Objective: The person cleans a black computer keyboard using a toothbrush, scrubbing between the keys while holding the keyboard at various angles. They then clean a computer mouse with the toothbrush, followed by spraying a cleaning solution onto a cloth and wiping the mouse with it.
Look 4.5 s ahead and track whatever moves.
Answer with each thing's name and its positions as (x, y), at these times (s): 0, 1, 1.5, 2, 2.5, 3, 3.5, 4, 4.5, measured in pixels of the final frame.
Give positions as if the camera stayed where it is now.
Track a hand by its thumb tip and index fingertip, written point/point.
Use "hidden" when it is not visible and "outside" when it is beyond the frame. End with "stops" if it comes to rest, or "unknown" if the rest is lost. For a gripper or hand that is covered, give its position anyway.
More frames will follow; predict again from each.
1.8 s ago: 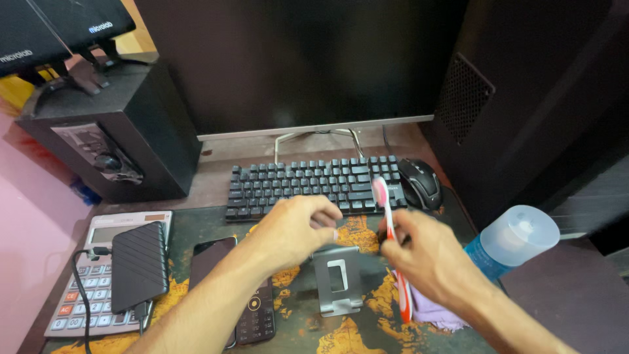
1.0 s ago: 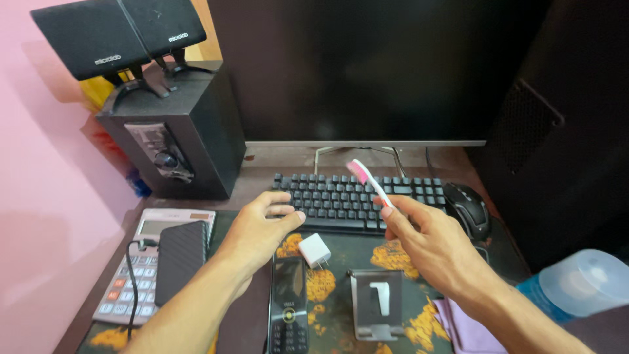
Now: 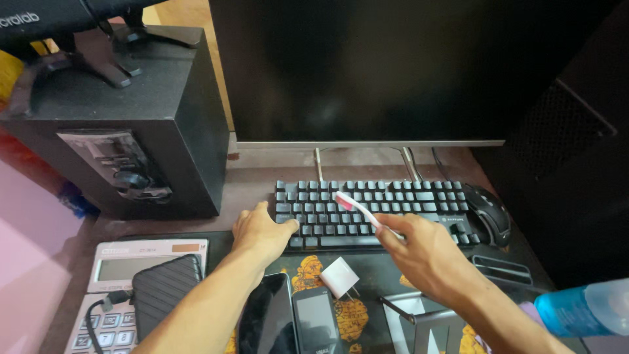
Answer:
white and red toothbrush with pink bristles: (381, 226) (466, 184) (442, 193) (387, 190) (361, 146) (371, 111) (395, 25) outside outside
black computer keyboard: (374, 213) (372, 211) (371, 191) (365, 187) (347, 169) (362, 164) (375, 159) (383, 149) (393, 146)
left hand: (297, 224)/(267, 205) (289, 177)/(297, 201) (289, 154)/(298, 171) (288, 138)/(296, 152) (285, 84)/(289, 118) (266, 80)/(305, 97) (286, 70)/(323, 81) (308, 46)/(340, 60) (320, 41)/(350, 54)
right hand: (374, 229)/(380, 220) (455, 198)/(473, 209) (450, 201)/(452, 197) (395, 200)/(385, 180) (379, 167)/(352, 135) (392, 125)/(360, 99) (428, 22)/(393, 19) outside outside

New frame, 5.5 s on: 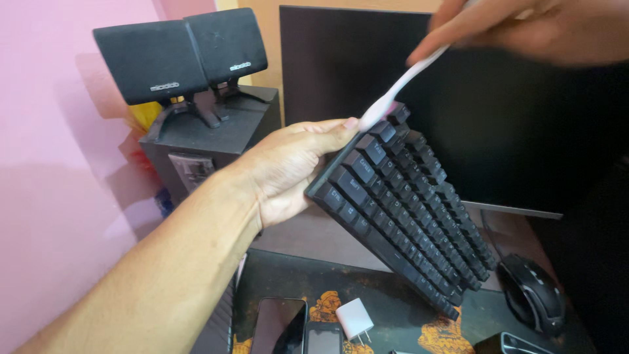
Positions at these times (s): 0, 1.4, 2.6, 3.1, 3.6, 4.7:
white and red toothbrush with pink bristles: (430, 57) (432, 49) (489, 146) (461, 103) (438, 180) (441, 230)
black computer keyboard: (407, 206) (404, 206) (398, 208) (399, 209) (391, 207) (392, 209)
left hand: (354, 121)/(379, 130) (344, 122)/(368, 131) (337, 131)/(360, 138) (339, 132)/(364, 142) (325, 134)/(351, 140) (330, 133)/(351, 146)
right hand: (451, 43)/(419, 65) (445, 36)/(415, 52) (511, 164)/(482, 148) (492, 101)/(461, 108) (454, 206)/(433, 178) (450, 258)/(441, 224)

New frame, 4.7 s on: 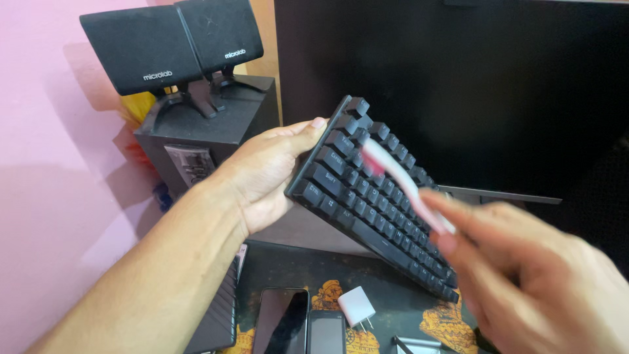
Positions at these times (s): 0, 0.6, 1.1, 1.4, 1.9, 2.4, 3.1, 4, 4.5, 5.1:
white and red toothbrush with pink bristles: (434, 217) (399, 202) (408, 180) (434, 168) (422, 136) (468, 56) (463, 41) (433, 63) (502, 48) (416, 97)
black computer keyboard: (385, 197) (385, 192) (387, 194) (395, 194) (402, 192) (420, 190) (424, 191) (422, 190) (395, 192) (379, 205)
left hand: (321, 120)/(343, 133) (330, 113)/(355, 125) (332, 109)/(356, 122) (335, 104)/(361, 120) (348, 110)/(370, 124) (380, 102)/(405, 117) (382, 102)/(407, 115) (375, 103)/(401, 111) (342, 112)/(375, 127) (312, 121)/(332, 151)
right hand: (443, 244)/(434, 211) (397, 229)/(389, 180) (419, 203)/(401, 163) (446, 189)/(422, 156) (446, 162)/(421, 135) (495, 82)/(462, 79) (471, 41)/(431, 61) (459, 41)/(419, 66) (507, 53)/(480, 50) (446, 95)/(416, 100)

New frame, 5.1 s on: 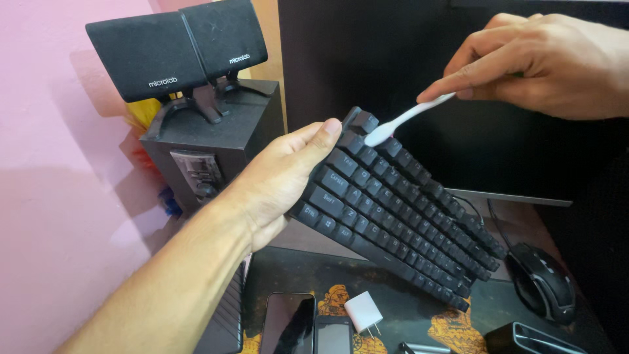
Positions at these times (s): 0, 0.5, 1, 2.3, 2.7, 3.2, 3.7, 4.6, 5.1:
white and red toothbrush with pink bristles: (439, 99) (410, 152) (460, 190) (415, 210) (501, 243) (443, 181) (460, 159) (426, 172) (443, 137)
black computer keyboard: (403, 211) (391, 234) (396, 238) (393, 242) (402, 247) (414, 242) (412, 240) stops
left hand: (335, 125)/(354, 155) (307, 154)/(340, 161) (304, 165)/(337, 169) (303, 165)/(324, 182) (306, 168)/(327, 184) (319, 154)/(338, 176) (324, 152)/(342, 171) (326, 147)/(345, 170) (328, 146)/(348, 168)
right hand: (472, 97)/(440, 102) (434, 166)/(411, 154) (461, 198)/(436, 184) (435, 227)/(407, 201) (515, 254)/(485, 238) (482, 170)/(439, 180) (483, 153)/(466, 159) (453, 165)/(426, 171) (464, 131)/(450, 132)

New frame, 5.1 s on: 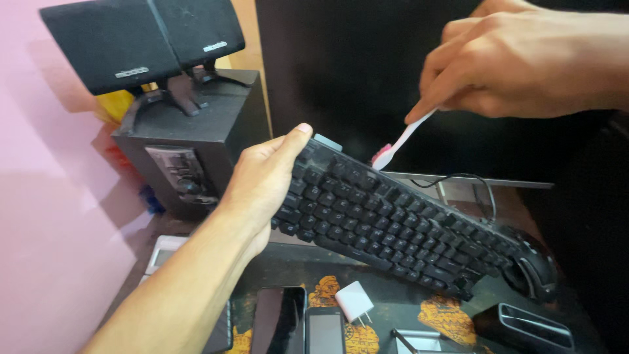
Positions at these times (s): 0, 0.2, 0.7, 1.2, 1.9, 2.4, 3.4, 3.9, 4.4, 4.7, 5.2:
white and red toothbrush with pink bristles: (421, 119) (431, 103) (411, 120) (415, 116) (391, 146) (390, 131) (411, 98) (390, 101) (382, 109) (378, 107) (397, 120)
black computer keyboard: (391, 219) (394, 220) (392, 220) (392, 218) (399, 216) (402, 215) (399, 210) (397, 210) (394, 206) (399, 210) (396, 211)
left hand: (303, 130)/(325, 153) (301, 130)/(325, 152) (310, 120)/(330, 146) (306, 125)/(327, 151) (320, 113)/(338, 140) (330, 109)/(345, 141) (329, 108)/(345, 145) (332, 100)/(344, 139) (325, 106)/(345, 134) (321, 115)/(341, 137) (315, 119)/(338, 143)
right hand: (440, 111)/(427, 113) (445, 108)/(429, 100) (426, 124)/(416, 119) (427, 114)/(416, 114) (405, 144)/(393, 139) (406, 130)/(389, 123) (419, 106)/(412, 98) (404, 102)/(393, 93) (397, 106)/(386, 100) (399, 103)/(386, 98) (412, 122)/(405, 115)

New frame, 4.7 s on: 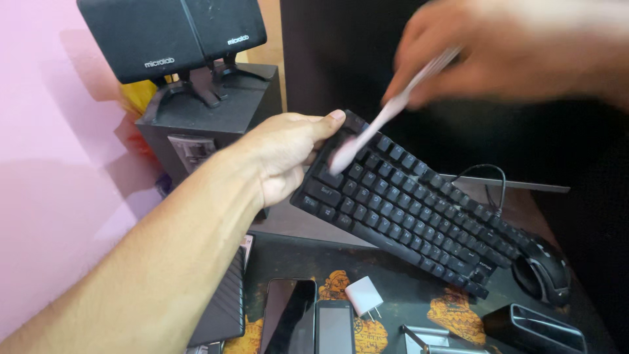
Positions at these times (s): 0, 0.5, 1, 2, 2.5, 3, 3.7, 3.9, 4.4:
white and red toothbrush with pink bristles: (396, 104) (415, 118) (371, 276) (373, 291) (436, 318) (421, 271) (404, 312) (423, 292) (439, 294)
black computer keyboard: (413, 206) (410, 207) (380, 228) (399, 229) (419, 215) (433, 213) stops
left hand: (340, 110)/(358, 133) (333, 115)/(354, 139) (292, 151)/(315, 181) (310, 162)/(331, 172) (352, 133)/(366, 133) (372, 126)/(385, 127) (369, 129)/(383, 127) (369, 131)/(383, 128) (366, 131)/(381, 134)
right hand: (418, 101)/(404, 96) (430, 120)/(422, 114) (384, 306)/(375, 274) (376, 317)/(380, 273) outside/(438, 294) (422, 288)/(434, 239) (410, 334)/(404, 276) (425, 313)/(434, 262) (440, 309)/(436, 252)

